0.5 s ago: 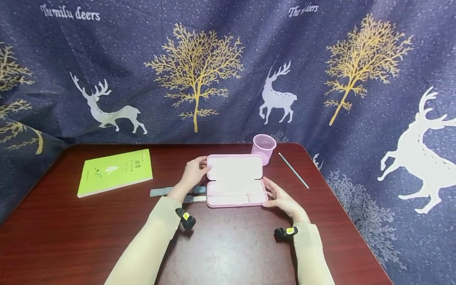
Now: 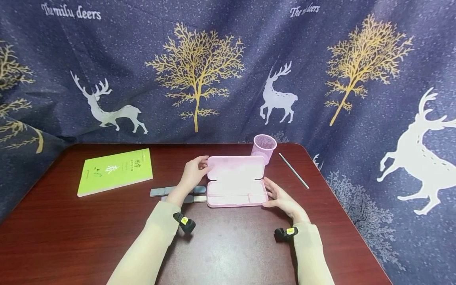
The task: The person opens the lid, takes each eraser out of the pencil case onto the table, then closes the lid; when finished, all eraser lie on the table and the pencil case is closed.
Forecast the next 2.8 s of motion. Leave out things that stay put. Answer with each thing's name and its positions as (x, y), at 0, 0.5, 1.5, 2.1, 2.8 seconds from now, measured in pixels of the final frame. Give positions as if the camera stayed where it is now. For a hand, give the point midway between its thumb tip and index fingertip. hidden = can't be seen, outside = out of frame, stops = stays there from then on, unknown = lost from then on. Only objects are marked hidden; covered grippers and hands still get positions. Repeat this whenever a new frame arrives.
left hand: (209, 162) (212, 168) (211, 184) (212, 188) (212, 190)

